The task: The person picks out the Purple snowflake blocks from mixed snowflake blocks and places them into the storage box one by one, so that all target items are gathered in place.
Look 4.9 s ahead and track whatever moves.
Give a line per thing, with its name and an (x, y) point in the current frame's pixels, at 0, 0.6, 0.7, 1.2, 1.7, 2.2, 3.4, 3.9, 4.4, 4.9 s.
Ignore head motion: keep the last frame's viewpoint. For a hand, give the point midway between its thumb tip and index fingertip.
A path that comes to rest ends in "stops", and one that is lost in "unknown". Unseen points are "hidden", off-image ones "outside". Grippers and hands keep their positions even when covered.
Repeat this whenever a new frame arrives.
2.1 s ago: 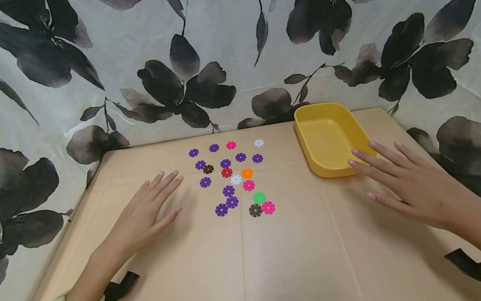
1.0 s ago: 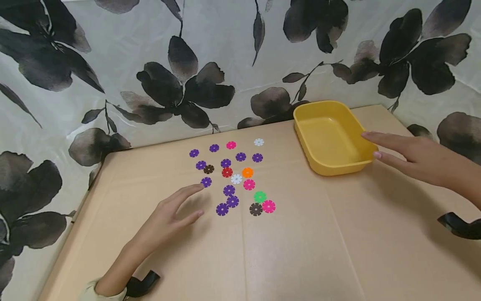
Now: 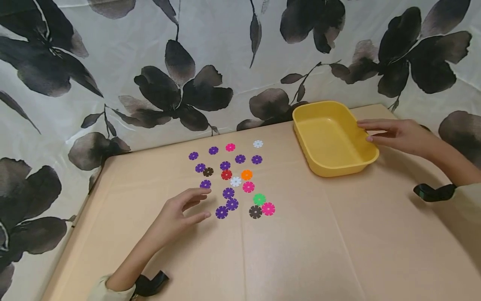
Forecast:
yellow plastic storage box: (334, 139) (333, 138) (333, 138) (326, 146) stops
purple snowflake block: (222, 212) (222, 212) (222, 212) (222, 212) (222, 212) (221, 212) (226, 193) (238, 182) (255, 177) (270, 172)
left hand: (209, 204) (210, 208) (211, 209) (215, 211) (219, 212) (220, 215) (225, 195) (237, 185) (254, 179) (270, 174)
right hand: (363, 132) (363, 133) (363, 134) (357, 143) stops

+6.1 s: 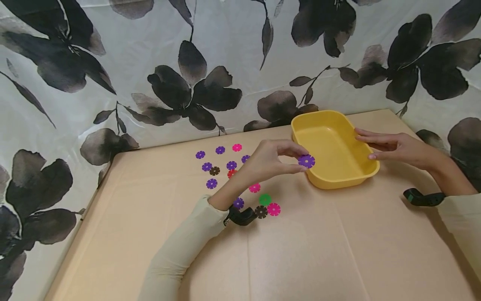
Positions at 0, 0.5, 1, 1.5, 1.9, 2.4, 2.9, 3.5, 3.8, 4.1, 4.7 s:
purple snowflake block: (307, 161) (315, 160) (324, 155) (320, 150) (320, 150) (324, 147) (328, 141) (328, 134) (326, 130) (328, 123) (328, 125)
left hand: (306, 162) (314, 162) (323, 156) (321, 152) (320, 152) (324, 149) (328, 144) (329, 136) (328, 131) (329, 125) (330, 125)

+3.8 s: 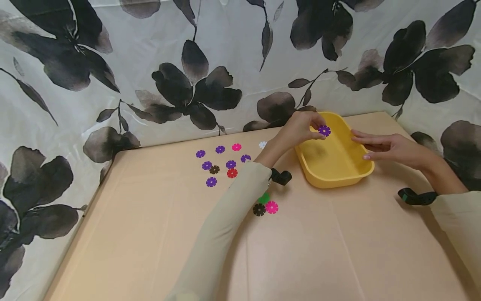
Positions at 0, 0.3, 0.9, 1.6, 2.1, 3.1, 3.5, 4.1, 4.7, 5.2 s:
purple snowflake block: (324, 130) (325, 124) (326, 126) (331, 130) (327, 141) stops
left hand: (325, 131) (326, 126) (327, 126) (331, 130) (328, 127) (262, 181) (239, 189) (234, 195) stops

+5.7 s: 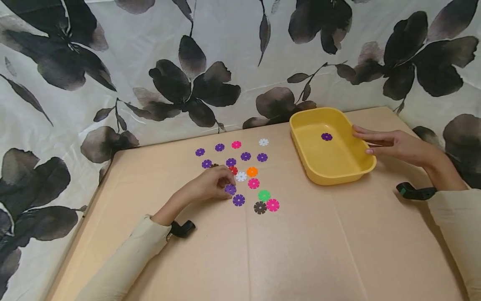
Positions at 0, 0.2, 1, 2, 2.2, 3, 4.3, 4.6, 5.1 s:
purple snowflake block: (230, 190) (231, 190) (233, 183) (248, 178) (256, 177) (284, 173) (319, 153) (324, 151) (328, 146)
left hand: (232, 193) (232, 193) (232, 186) (249, 179) (256, 178) (286, 174) (321, 155) (326, 151) (330, 148)

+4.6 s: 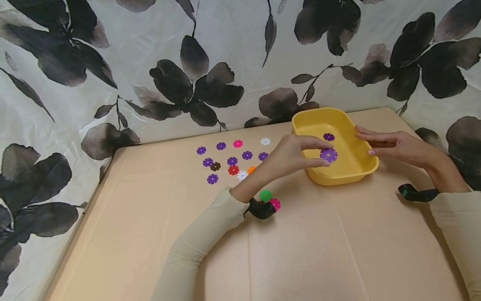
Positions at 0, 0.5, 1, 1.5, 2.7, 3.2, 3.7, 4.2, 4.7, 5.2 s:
purple snowflake block: (328, 156) (332, 150) (334, 143) (335, 136) (344, 146) (342, 145) (339, 144) (338, 144) (336, 142) (340, 141)
left hand: (330, 155) (334, 152) (337, 143) (337, 137) (347, 147) (344, 145) (341, 144) (341, 144) (338, 143) (342, 141)
right hand: (362, 144) (362, 144) (363, 144) (363, 144) (366, 154) stops

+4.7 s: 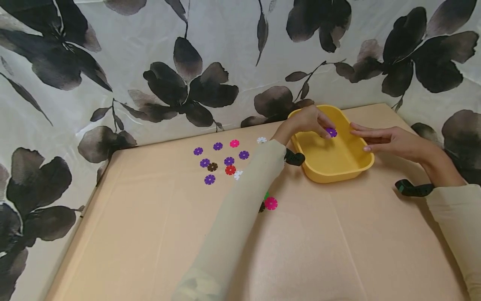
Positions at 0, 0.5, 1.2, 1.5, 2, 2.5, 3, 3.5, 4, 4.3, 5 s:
left hand: (332, 132) (336, 131) (337, 134) (338, 130) (320, 133) (274, 169) (241, 189) (233, 201) (235, 204) stops

